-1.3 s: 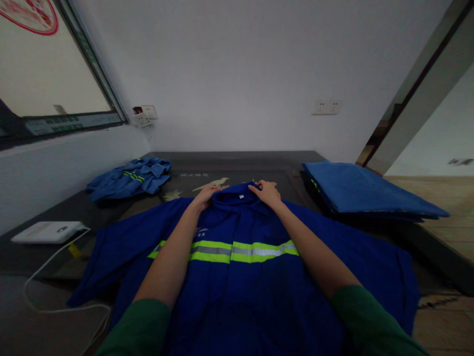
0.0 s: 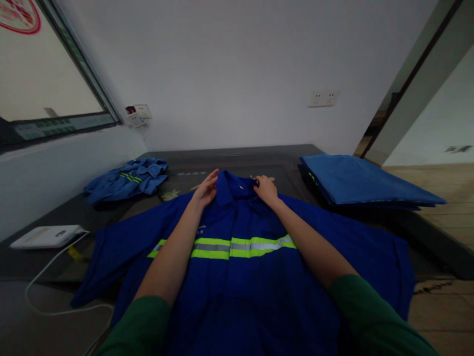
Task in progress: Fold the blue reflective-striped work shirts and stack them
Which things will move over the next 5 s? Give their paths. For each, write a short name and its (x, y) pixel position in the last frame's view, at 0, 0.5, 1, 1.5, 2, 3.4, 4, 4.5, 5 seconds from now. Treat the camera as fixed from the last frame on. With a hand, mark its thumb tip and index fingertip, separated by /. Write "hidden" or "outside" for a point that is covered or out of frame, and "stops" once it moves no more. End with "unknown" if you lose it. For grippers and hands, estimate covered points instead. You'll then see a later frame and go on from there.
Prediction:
dark blue work shirt with reflective stripe: (233, 278) (232, 278) (229, 277) (230, 277) (229, 275) (227, 266) (232, 267) stops
left hand: (218, 178)/(218, 170) (214, 179)/(220, 176) (222, 192)/(220, 190) (219, 182)/(218, 181) (223, 200)/(223, 189) (219, 187)/(218, 180) (222, 190)/(223, 182) stops
right hand: (256, 186)/(253, 181) (253, 182)/(251, 180) (251, 194)/(252, 188) (253, 184)/(255, 176) (249, 195)/(249, 186) (231, 185)/(227, 184) (228, 185)/(224, 182) (232, 180)/(232, 173) (287, 192)/(293, 196)

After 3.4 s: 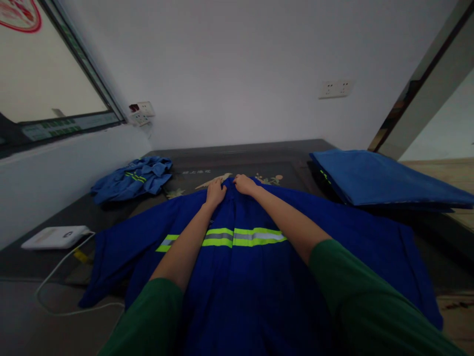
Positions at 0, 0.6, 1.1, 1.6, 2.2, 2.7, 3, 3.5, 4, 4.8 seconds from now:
dark blue work shirt with reflective stripe: (234, 269) (238, 270) (237, 266) (240, 268) (234, 272) (236, 263) (240, 247) (239, 245) (240, 234) (239, 234)
left hand: (225, 187)/(223, 179) (227, 190)/(228, 181) (230, 191)/(228, 183) (230, 191)/(228, 182) (213, 211)/(213, 199) (212, 200)/(208, 190) (210, 190)/(207, 184) (207, 180)/(208, 182) (207, 170)/(205, 174) (222, 172)/(223, 172)
right hand: (237, 185)/(232, 184) (233, 184)/(229, 181) (238, 179)/(238, 171) (297, 192)/(304, 195) (336, 209)/(329, 203) (339, 177)/(340, 173) (320, 174)/(325, 173) (266, 176)/(267, 173) (266, 163)/(270, 166) (264, 171)/(265, 169)

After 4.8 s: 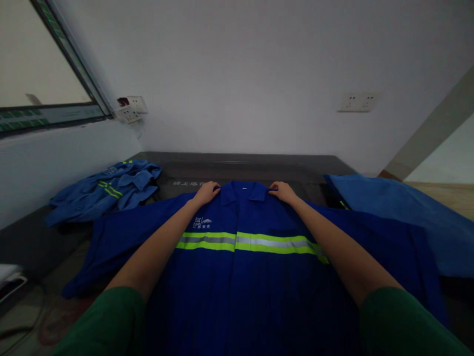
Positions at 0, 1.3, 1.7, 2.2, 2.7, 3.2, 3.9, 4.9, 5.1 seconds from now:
dark blue work shirt with reflective stripe: (235, 275) (234, 260) (236, 262) (236, 260) (235, 259) (232, 259) (234, 260) (239, 260) (239, 260)
left hand: (219, 189)/(220, 189) (219, 179)/(221, 180) (222, 186)/(225, 179) (233, 189)/(230, 181) (229, 181)/(232, 181) (231, 180)/(230, 176) (234, 191)/(231, 183) stops
right hand: (270, 192)/(271, 189) (267, 181)/(268, 181) (258, 184)/(259, 176) (249, 193)/(255, 185) (248, 192)/(255, 185) unknown

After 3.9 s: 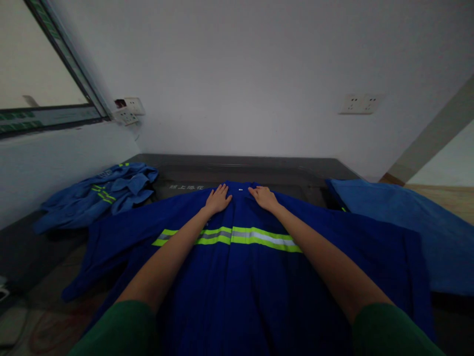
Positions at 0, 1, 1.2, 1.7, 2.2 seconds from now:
left hand: (231, 196)/(228, 187) (231, 195)/(228, 187) (231, 195)/(228, 186) (225, 192)/(225, 183) (107, 223)/(96, 223)
right hand: (249, 189)/(252, 191) (251, 190)/(254, 180) (251, 198)/(255, 188) (252, 198)/(253, 187) (213, 204)/(218, 193)

